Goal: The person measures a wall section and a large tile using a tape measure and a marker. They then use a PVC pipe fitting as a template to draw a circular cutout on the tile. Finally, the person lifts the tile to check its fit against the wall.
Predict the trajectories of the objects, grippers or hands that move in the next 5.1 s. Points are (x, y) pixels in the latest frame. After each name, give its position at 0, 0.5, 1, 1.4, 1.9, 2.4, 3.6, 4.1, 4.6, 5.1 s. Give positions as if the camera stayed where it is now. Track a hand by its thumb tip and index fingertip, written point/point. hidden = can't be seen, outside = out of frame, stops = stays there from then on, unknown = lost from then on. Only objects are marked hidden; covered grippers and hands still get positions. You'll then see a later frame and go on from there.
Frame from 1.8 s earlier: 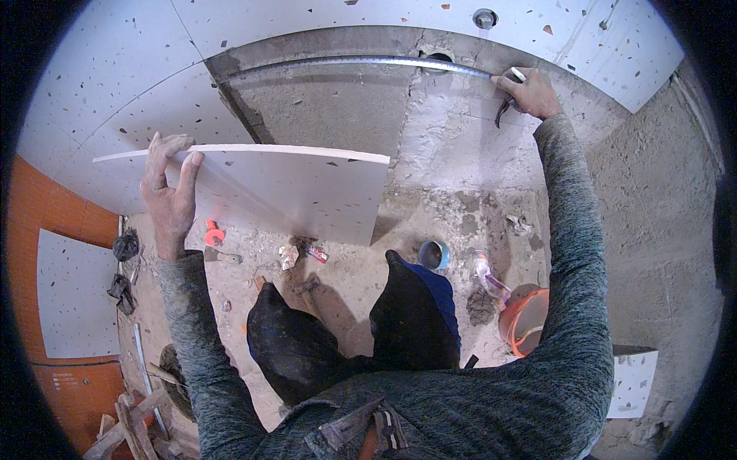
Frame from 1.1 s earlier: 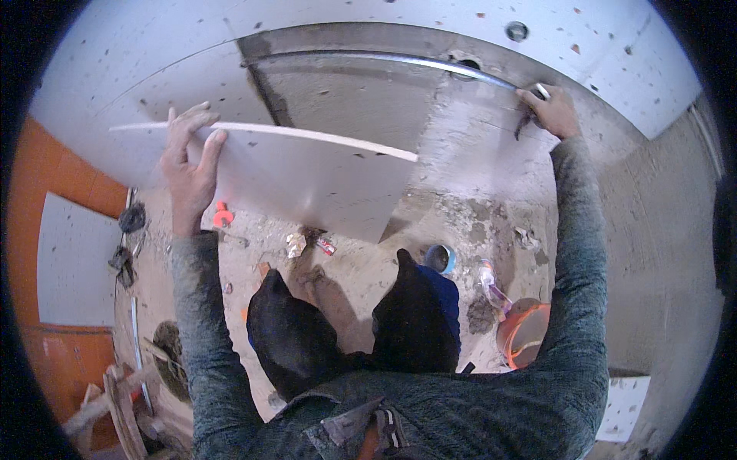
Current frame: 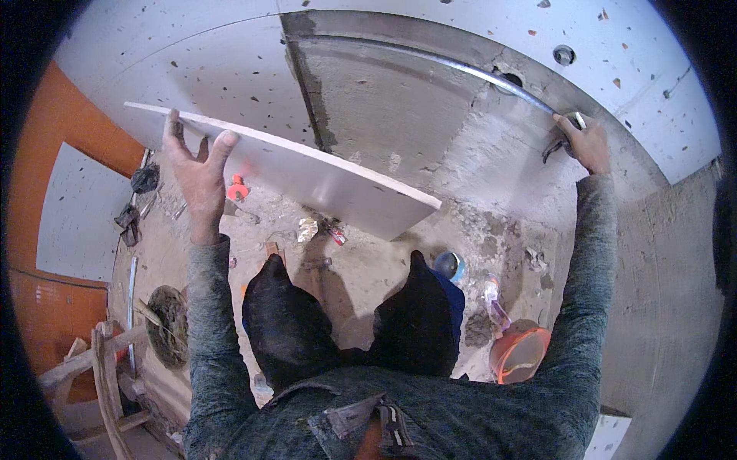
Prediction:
large square tile: (302, 178) (299, 179) (296, 180) (276, 183) (277, 228) (268, 281) (276, 281) (269, 281) (267, 281) (251, 292)
tape measure: (569, 128) (568, 125) (568, 124) (566, 125) (561, 130) (452, 253) (400, 265) (406, 264) (410, 266) (329, 265)
right hand: (559, 117)/(567, 130) (557, 115)/(566, 129) (557, 115)/(566, 129) (556, 116)/(564, 128) (552, 118)/(560, 130) (445, 239)/(444, 246) (386, 252)/(388, 262) (389, 249)/(393, 259) (395, 250)/(396, 260) (306, 255)/(320, 269)

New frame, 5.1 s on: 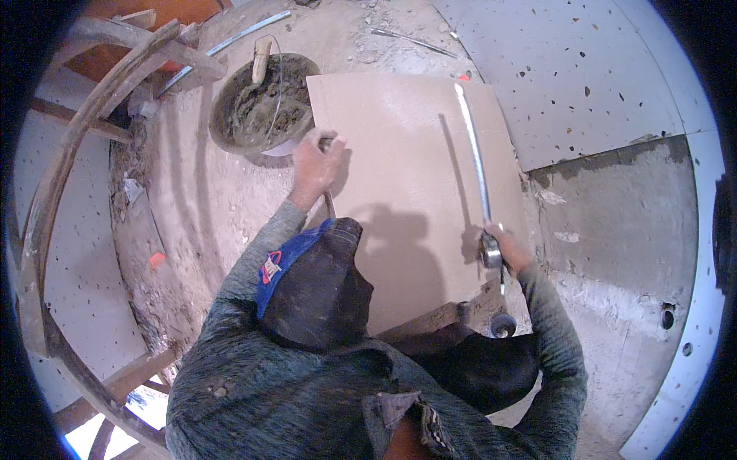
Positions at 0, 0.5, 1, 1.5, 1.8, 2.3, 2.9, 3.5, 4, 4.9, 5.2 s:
large square tile: (415, 184) (405, 158) stops
tape measure: (491, 250) (409, 200) (388, 215) (393, 207) (395, 207) (388, 211) (379, 226) (388, 237) (380, 226) stops
black marker with white end: hidden (430, 221) (414, 231) (437, 221) (441, 205) (411, 193) (401, 211) (410, 216) (437, 178) (414, 164) (426, 151)
black and white marker cap: hidden (435, 235) (417, 257) (439, 246) hidden hidden hidden hidden (412, 191) (393, 174) (387, 169)
left hand: (341, 142)/(332, 139) (376, 158)/(368, 161) (394, 181)/(383, 165) (402, 223)/(396, 191) (406, 220)/(397, 192) (383, 189)/(383, 182) (360, 132)/(362, 132) (367, 159)/(369, 155) (404, 192)/(398, 189) (396, 175)/(391, 188) (389, 170)/(387, 173)
right hand: (487, 221)/(477, 240) (399, 180)/(402, 193) (396, 201)/(395, 203) (420, 188)/(423, 204) (416, 191)/(417, 193) (391, 194)/(392, 194) (387, 212)/(393, 218) (388, 227)/(399, 229) (446, 157)/(435, 153) (412, 165)/(418, 159) (406, 158)/(406, 166)

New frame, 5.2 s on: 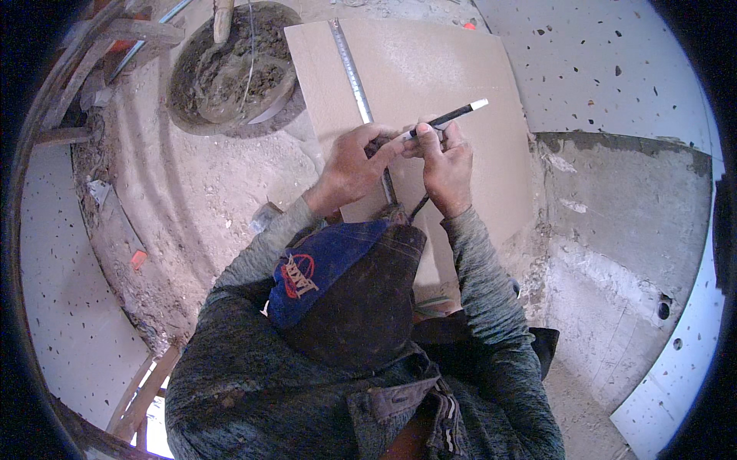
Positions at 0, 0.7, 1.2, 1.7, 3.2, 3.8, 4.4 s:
tape measure: (396, 215) (396, 215) (394, 221) (393, 228) (407, 246) (407, 232) (404, 231)
black marker with white end: (443, 118) (520, 95) (437, 127) (429, 144) (416, 257) (412, 238) (402, 239)
black and white marker cap: (395, 139) (357, 168) (404, 202) (405, 217) (383, 155) stops
left hand: (399, 142)/(393, 143) (362, 170)/(359, 170) (396, 208)/(401, 199) (394, 224)/(400, 217) (380, 156)/(385, 149) stops
right hand: (421, 128)/(418, 134) (498, 118)/(503, 96) (416, 124)/(411, 134) (407, 139)/(405, 150) (388, 255)/(417, 230) (396, 223)/(402, 213) (389, 225)/(396, 215)

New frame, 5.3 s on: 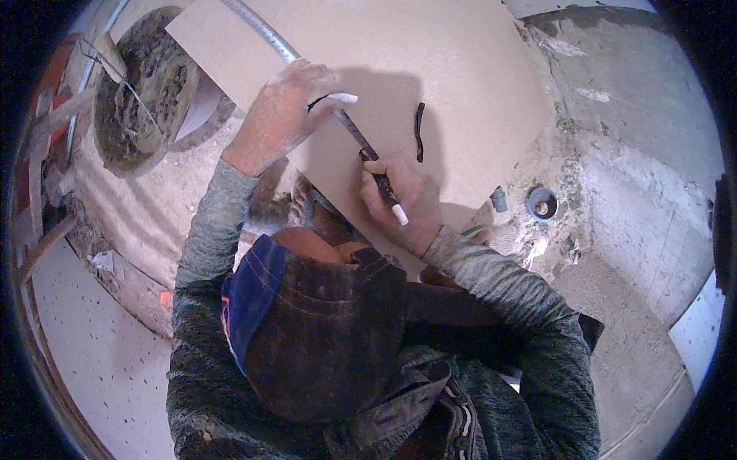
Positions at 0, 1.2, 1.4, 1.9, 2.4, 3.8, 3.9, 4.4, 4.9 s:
tape measure: (386, 178) (493, 142) (539, 140) (595, 193) (602, 191) (610, 171) (610, 174) (610, 172) (610, 167)
black marker with white end: (386, 190) (498, 136) (539, 127) (606, 203) (611, 202) (616, 185) (616, 186) (617, 186) (615, 180)
black and white marker cap: (336, 99) (465, 72) (539, 72) (650, 176) (583, 207) (567, 206) stops
left hand: (336, 103)/(344, 90) (448, 71)/(457, 57) (525, 69)/(539, 60) (643, 174)/(657, 173) (577, 206)/(587, 201) (562, 210)/(569, 202) stops
right hand: (371, 179)/(374, 168) (471, 157)/(477, 126) (514, 142)/(511, 121) (612, 184)/(609, 180) (618, 190)/(614, 185) (626, 174)/(621, 171) (625, 174)/(621, 170) (626, 175)/(624, 170) (624, 169)/(622, 164)

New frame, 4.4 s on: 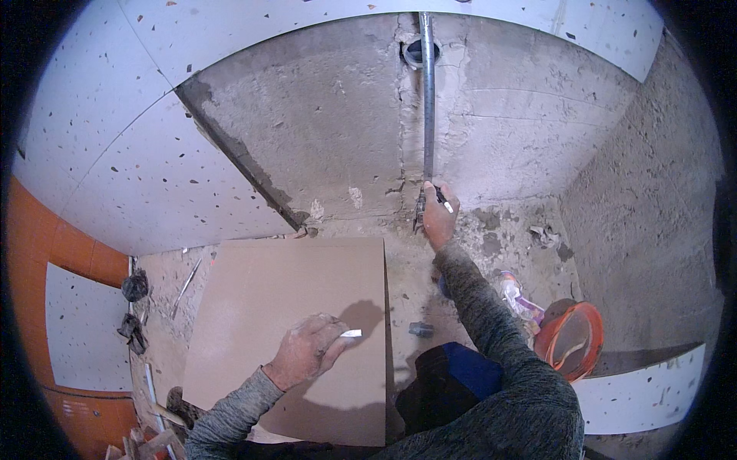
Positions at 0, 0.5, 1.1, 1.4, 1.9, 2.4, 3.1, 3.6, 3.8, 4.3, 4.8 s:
tape measure: (424, 207) (422, 203) (414, 245) (381, 291) (321, 307) (286, 321) (290, 318) stops
black marker with white end: (442, 198) (439, 197) (426, 224) (379, 271) (324, 301) (295, 307) (300, 305) (305, 353) (309, 376) stops
black and white marker cap: (350, 333) (353, 335) (271, 290) (238, 321) (249, 440) (281, 439) (284, 434) (283, 432) stops
left hand: (343, 342)/(346, 330) (346, 343)/(349, 332) (278, 303)/(275, 302) (240, 329)/(243, 331) (254, 440)/(255, 440) (287, 441)/(285, 438) (289, 436)/(287, 434) (288, 434)/(286, 432) (285, 433)/(285, 432) stops
right hand: (429, 185)/(428, 184) (426, 183)/(424, 183) (410, 220)/(407, 224) (365, 275)/(369, 275) (319, 309)/(321, 306) (293, 315)/(293, 312) (300, 308)/(294, 309) (302, 357)/(291, 359) (304, 382)/(293, 383) (297, 389)/(291, 389) (301, 387)/(295, 387)

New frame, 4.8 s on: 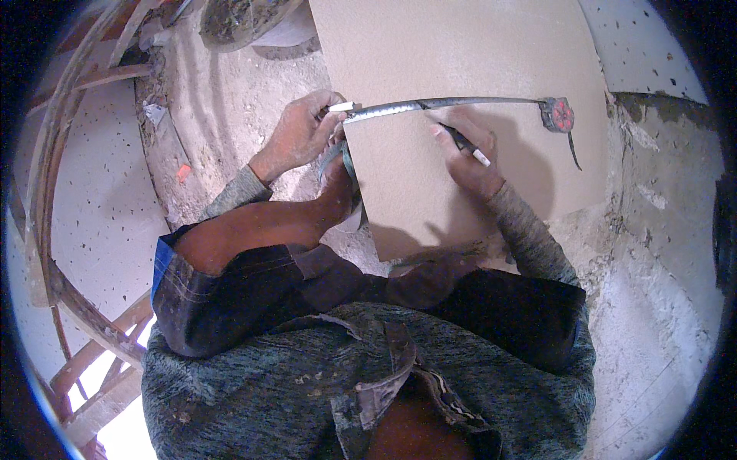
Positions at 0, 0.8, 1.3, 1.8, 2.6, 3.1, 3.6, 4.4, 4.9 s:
black marker with white end: (458, 138) (417, 140) (412, 141) (411, 141) (413, 144) (415, 147) (426, 138) (414, 130) (423, 130)
black and white marker cap: (339, 108) (338, 109) (339, 108) (339, 110) (339, 109) (340, 109) (341, 106) (340, 89) (339, 89)
left hand: (339, 116)/(342, 113) (339, 117)/(341, 115) (341, 118)/(341, 115) (340, 118)/(342, 114) (340, 118)/(343, 116) (340, 117)/(342, 115) (339, 112)/(344, 107) (342, 96)/(344, 91) (340, 96)/(345, 91)
right hand: (439, 130)/(438, 122) (400, 140)/(393, 124) (394, 141)/(388, 126) (397, 140)/(386, 124) (395, 145)/(391, 131) (396, 151)/(395, 138) (403, 143)/(405, 133) (395, 130)/(396, 121) (402, 126)/(405, 120)

